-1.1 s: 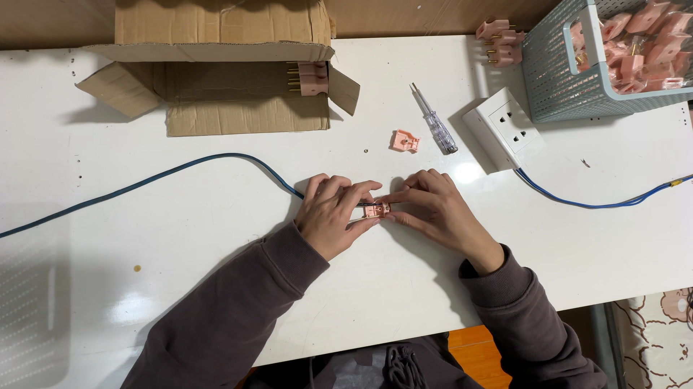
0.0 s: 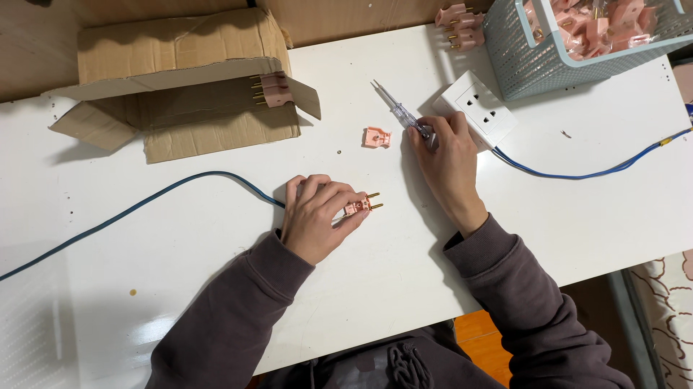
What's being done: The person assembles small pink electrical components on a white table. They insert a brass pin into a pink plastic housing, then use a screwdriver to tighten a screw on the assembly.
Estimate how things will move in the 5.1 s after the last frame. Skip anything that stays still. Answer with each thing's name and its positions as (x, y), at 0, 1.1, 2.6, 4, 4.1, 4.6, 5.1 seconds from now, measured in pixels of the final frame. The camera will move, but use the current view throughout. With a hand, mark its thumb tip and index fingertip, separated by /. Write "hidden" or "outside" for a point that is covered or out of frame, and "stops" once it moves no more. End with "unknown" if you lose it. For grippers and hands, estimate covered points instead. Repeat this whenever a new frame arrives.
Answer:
pink plug housing with brass pins: (358, 205) (359, 203) (360, 201) (388, 192) (391, 193) (385, 203) (384, 202)
clear-handled screwdriver: (406, 118) (412, 185) (420, 185) (433, 191) (436, 193) (439, 180) (438, 174)
left hand: (366, 212)/(361, 197) (364, 217)/(359, 185) (361, 211)/(358, 192) (398, 196)/(397, 184) (399, 198)/(397, 188) (386, 203)/(387, 197) (376, 203)/(376, 203)
right hand: (414, 130)/(424, 124) (371, 207)/(373, 190) (377, 209)/(374, 184) (403, 201)/(403, 189) (405, 201)/(403, 192) (406, 193)/(404, 183) (402, 199)/(399, 180)

